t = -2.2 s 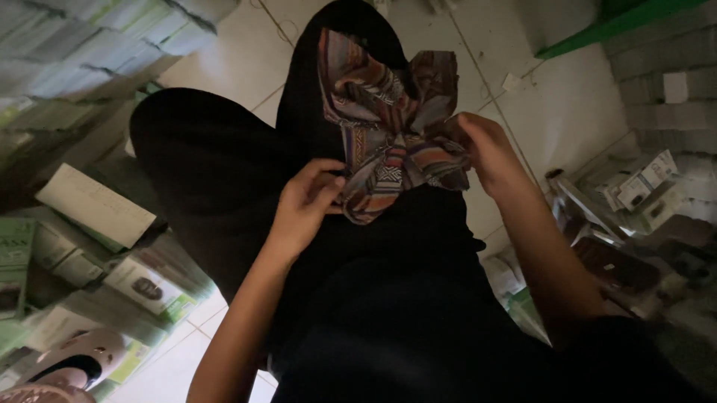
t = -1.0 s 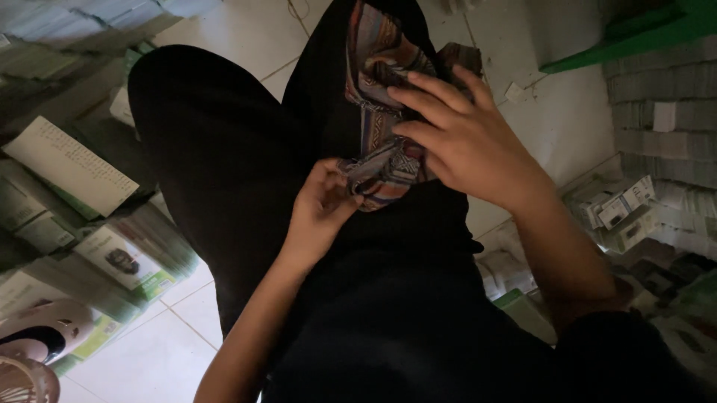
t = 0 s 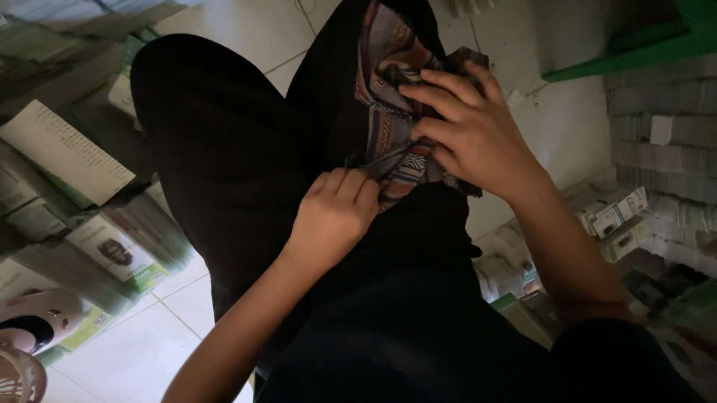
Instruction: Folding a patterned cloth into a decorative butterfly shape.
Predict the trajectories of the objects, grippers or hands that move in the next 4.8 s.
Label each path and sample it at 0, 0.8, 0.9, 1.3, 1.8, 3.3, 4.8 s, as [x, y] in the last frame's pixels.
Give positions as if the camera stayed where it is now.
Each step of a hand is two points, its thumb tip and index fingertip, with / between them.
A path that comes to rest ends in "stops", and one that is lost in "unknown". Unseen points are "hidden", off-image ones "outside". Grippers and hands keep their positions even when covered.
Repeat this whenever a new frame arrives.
striped patterned cloth: [401, 119] [408, 123] [409, 123] [403, 118] [403, 118] [412, 116] [423, 113]
left hand: [366, 200]/[366, 191] [377, 187]/[374, 180] [376, 187]/[376, 177] [372, 194]/[376, 176] [365, 196]/[360, 186] [373, 194]/[380, 176] [378, 178]/[376, 149]
right hand: [429, 144]/[422, 140] [437, 167]/[442, 168] [433, 162]/[437, 161] [416, 150]/[415, 144] [417, 140]/[418, 139] [438, 156]/[436, 156] [557, 99]/[563, 79]

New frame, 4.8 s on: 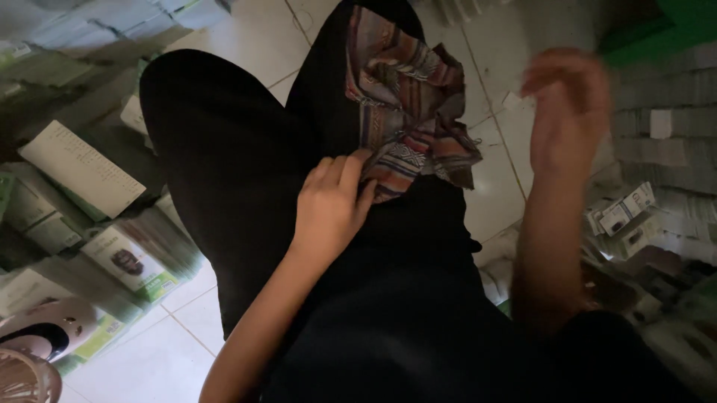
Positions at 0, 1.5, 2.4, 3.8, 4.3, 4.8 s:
striped patterned cloth: [408, 114] [417, 119] [421, 124] [395, 129] [410, 126] [407, 128]
left hand: [369, 181]/[364, 153] [402, 123]/[412, 105] [408, 138]/[448, 94] [404, 174]/[413, 155] [398, 167]/[417, 139] [333, 124]/[348, 120]
right hand: [537, 91]/[541, 71] [438, 112]/[434, 109] [454, 113]/[440, 105] [443, 134]/[435, 131] [459, 124]/[450, 117] [467, 117]/[454, 94]

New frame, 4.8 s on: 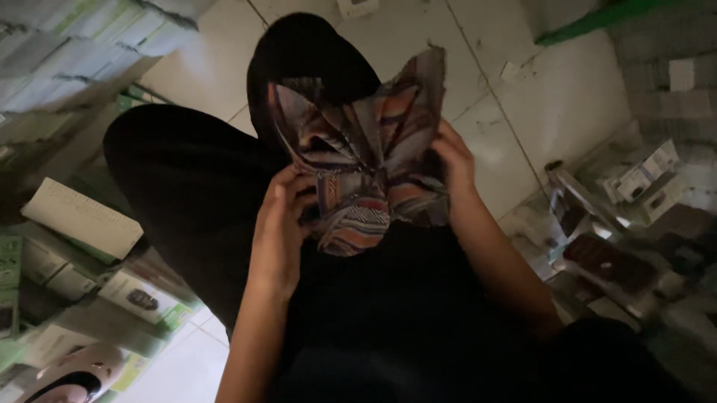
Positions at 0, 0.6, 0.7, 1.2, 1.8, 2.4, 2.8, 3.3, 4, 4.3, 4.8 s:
striped patterned cloth: [367, 159] [360, 159] [360, 164] [356, 162] [349, 166] [349, 140] [369, 110] [339, 99] [338, 132] [326, 132] [351, 98]
left hand: [276, 183]/[300, 165] [216, 196]/[274, 142] [206, 199]/[275, 142] [195, 195]/[276, 137] [265, 167]/[288, 133] [302, 163]/[288, 161] [368, 132]/[351, 130] [215, 162]/[212, 161] [356, 236]/[367, 201] [337, 225]/[340, 189] [223, 140]/[191, 89]
right hand: [434, 132]/[418, 107] [500, 116]/[423, 82] [501, 118]/[422, 85] [508, 120]/[427, 76] [444, 108]/[392, 83] [412, 118]/[411, 99] [389, 138]/[403, 131] [477, 132]/[483, 126] [381, 241]/[363, 192] [414, 130]/[417, 88] [498, 37]/outside

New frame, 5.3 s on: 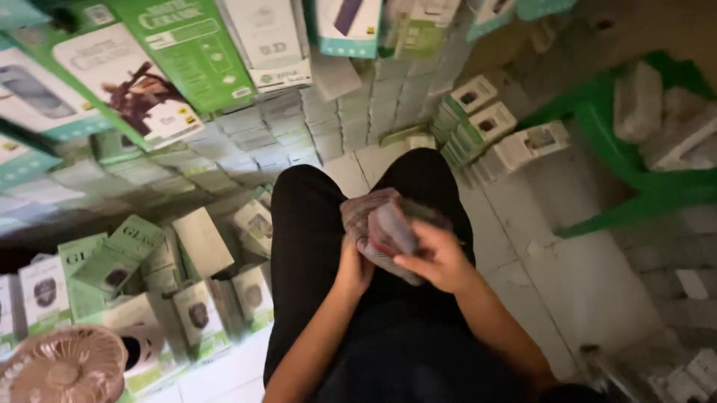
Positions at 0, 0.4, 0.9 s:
striped patterned cloth: [387, 229] [422, 228] [338, 244]
left hand: [361, 231]/[377, 221] [306, 238]/[295, 263] [290, 237]/[283, 226]
right hand: [405, 263]/[400, 229] [550, 217]/[561, 186] [457, 234]/[456, 224]

